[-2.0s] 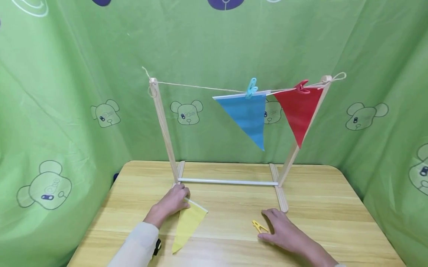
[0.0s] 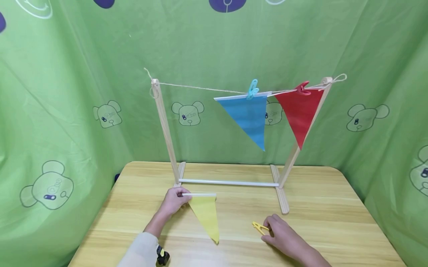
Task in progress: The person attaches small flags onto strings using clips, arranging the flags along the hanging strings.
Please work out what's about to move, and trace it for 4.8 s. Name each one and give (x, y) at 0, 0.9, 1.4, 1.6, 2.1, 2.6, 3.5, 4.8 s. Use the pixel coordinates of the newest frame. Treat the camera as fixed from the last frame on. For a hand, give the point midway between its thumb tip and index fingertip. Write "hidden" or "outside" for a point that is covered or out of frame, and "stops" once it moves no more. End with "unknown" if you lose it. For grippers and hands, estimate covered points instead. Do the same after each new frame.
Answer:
yellow triangular flag: (206, 212) (204, 210) (203, 203) (202, 199) (200, 185) (201, 173) (200, 147) (199, 118)
yellow clothespin: (261, 228) (261, 221) (263, 209) (264, 202) (266, 188) (270, 168) (267, 134) (244, 79)
left hand: (202, 196) (202, 192) (200, 186) (199, 182) (197, 172) (197, 161) (192, 133) (189, 103)
right hand: (272, 233) (273, 222) (276, 209) (277, 203) (280, 188) (285, 169) (285, 135) (263, 80)

